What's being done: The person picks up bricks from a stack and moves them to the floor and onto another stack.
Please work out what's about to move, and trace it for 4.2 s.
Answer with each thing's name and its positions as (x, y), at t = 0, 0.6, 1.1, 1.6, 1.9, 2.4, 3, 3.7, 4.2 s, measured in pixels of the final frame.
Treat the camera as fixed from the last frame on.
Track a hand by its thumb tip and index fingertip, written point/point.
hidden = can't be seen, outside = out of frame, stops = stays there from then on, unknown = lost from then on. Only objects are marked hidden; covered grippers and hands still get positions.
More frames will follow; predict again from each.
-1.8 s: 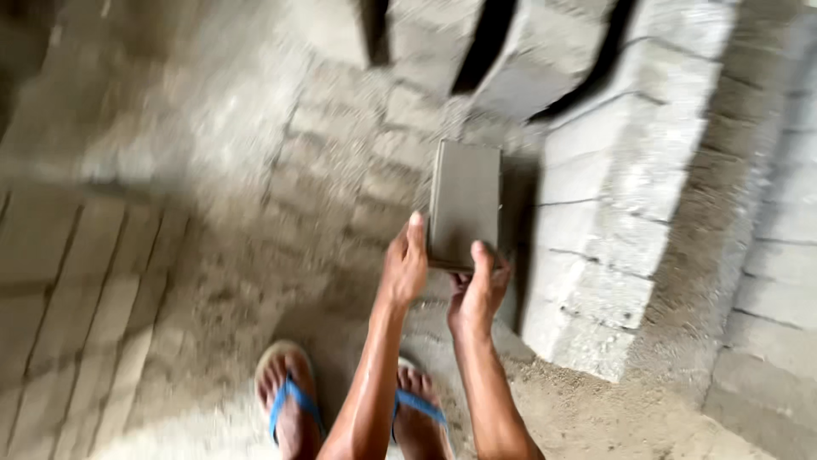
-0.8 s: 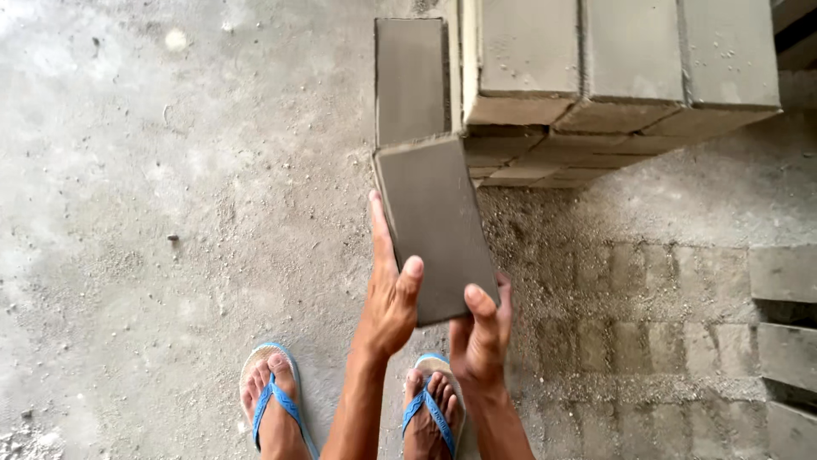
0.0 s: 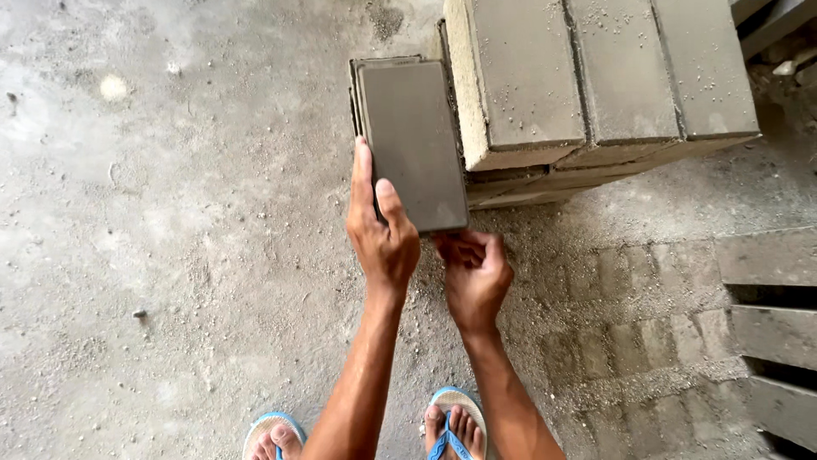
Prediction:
gray clay brick: (412, 147) (410, 97) (440, 160) stops
left hand: (377, 186)/(362, 144) (378, 131)/(359, 92) (561, 345)/(564, 316) (658, 399)/(645, 347) (718, 441)/(711, 414) outside outside outside outside
right hand: (440, 238)/(459, 234) (433, 199)/(441, 205) (618, 393)/(621, 377) (656, 392)/(658, 379) outside/(726, 446) outside outside outside outside

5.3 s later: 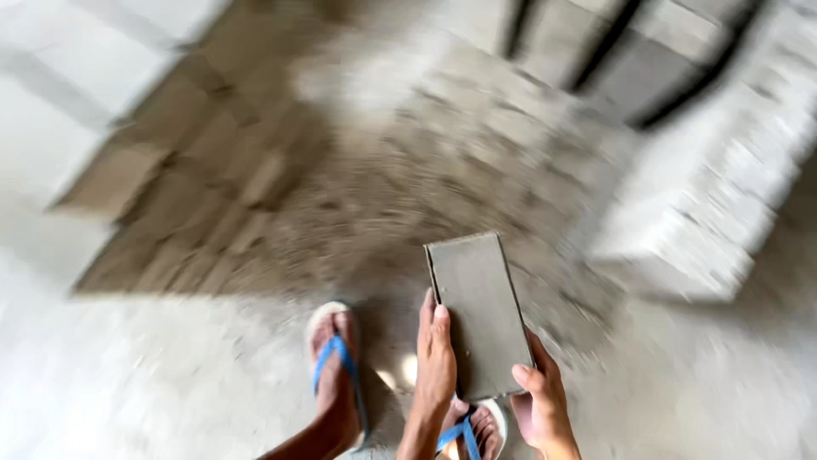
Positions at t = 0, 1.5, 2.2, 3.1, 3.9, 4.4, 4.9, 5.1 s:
gray clay brick: (479, 314) outside outside stops
left hand: (438, 314)/(431, 295) outside (244, 294)/(247, 272) (525, 234)/(541, 219) (423, 169)/(443, 154) (393, 134)/(399, 120) (457, 41)/(451, 38) outside
right hand: (517, 370)/(505, 325) (89, 249)/(103, 252) (369, 292)/(370, 285) (590, 292)/(588, 280) (531, 148)/(533, 138) (467, 103)/(463, 97) (502, 66)/(496, 66) (518, 40)/(514, 35)

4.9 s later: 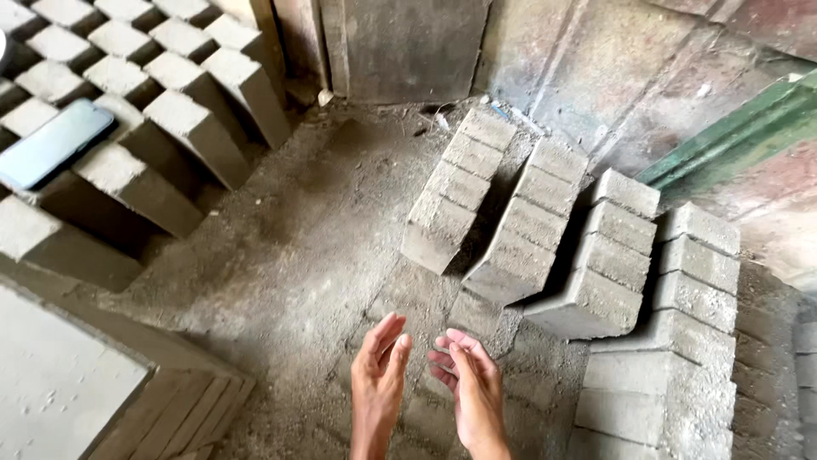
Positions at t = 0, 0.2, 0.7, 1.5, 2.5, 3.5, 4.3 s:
gray clay brick: (435, 233) (435, 233) (439, 231) (412, 318) outside (256, 438) (241, 437)
left hand: (407, 340)/(397, 316) (420, 281)/(404, 261) (428, 209)/(415, 200) (350, 359)/(366, 339) outside outside outside
right hand: (453, 348)/(445, 335) (463, 312)/(457, 297) (461, 238)/(468, 242) (418, 341)/(416, 336) outside (267, 384)/(266, 373) (305, 359)/(292, 349)

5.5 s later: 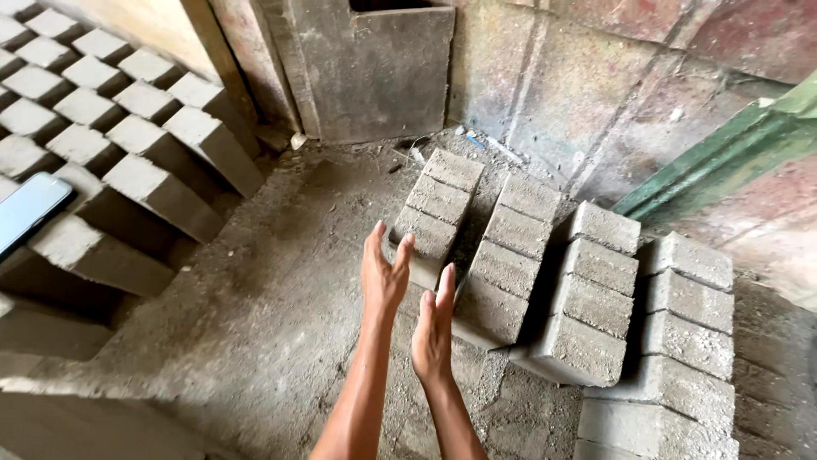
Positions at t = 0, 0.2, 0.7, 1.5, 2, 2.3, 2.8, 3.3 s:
gray clay brick: (421, 243) (427, 238) (409, 301) outside outside outside outside outside
left hand: (413, 239)/(380, 224) (415, 219)/(396, 212) (369, 303)/(368, 298) outside outside outside outside outside
right hand: (434, 293)/(450, 266) (429, 261)/(452, 246) (424, 306)/(406, 315) (373, 407)/(344, 430) (255, 441)/(247, 453) (209, 439)/(200, 452) (223, 433)/(225, 426) (202, 459)/(227, 445)

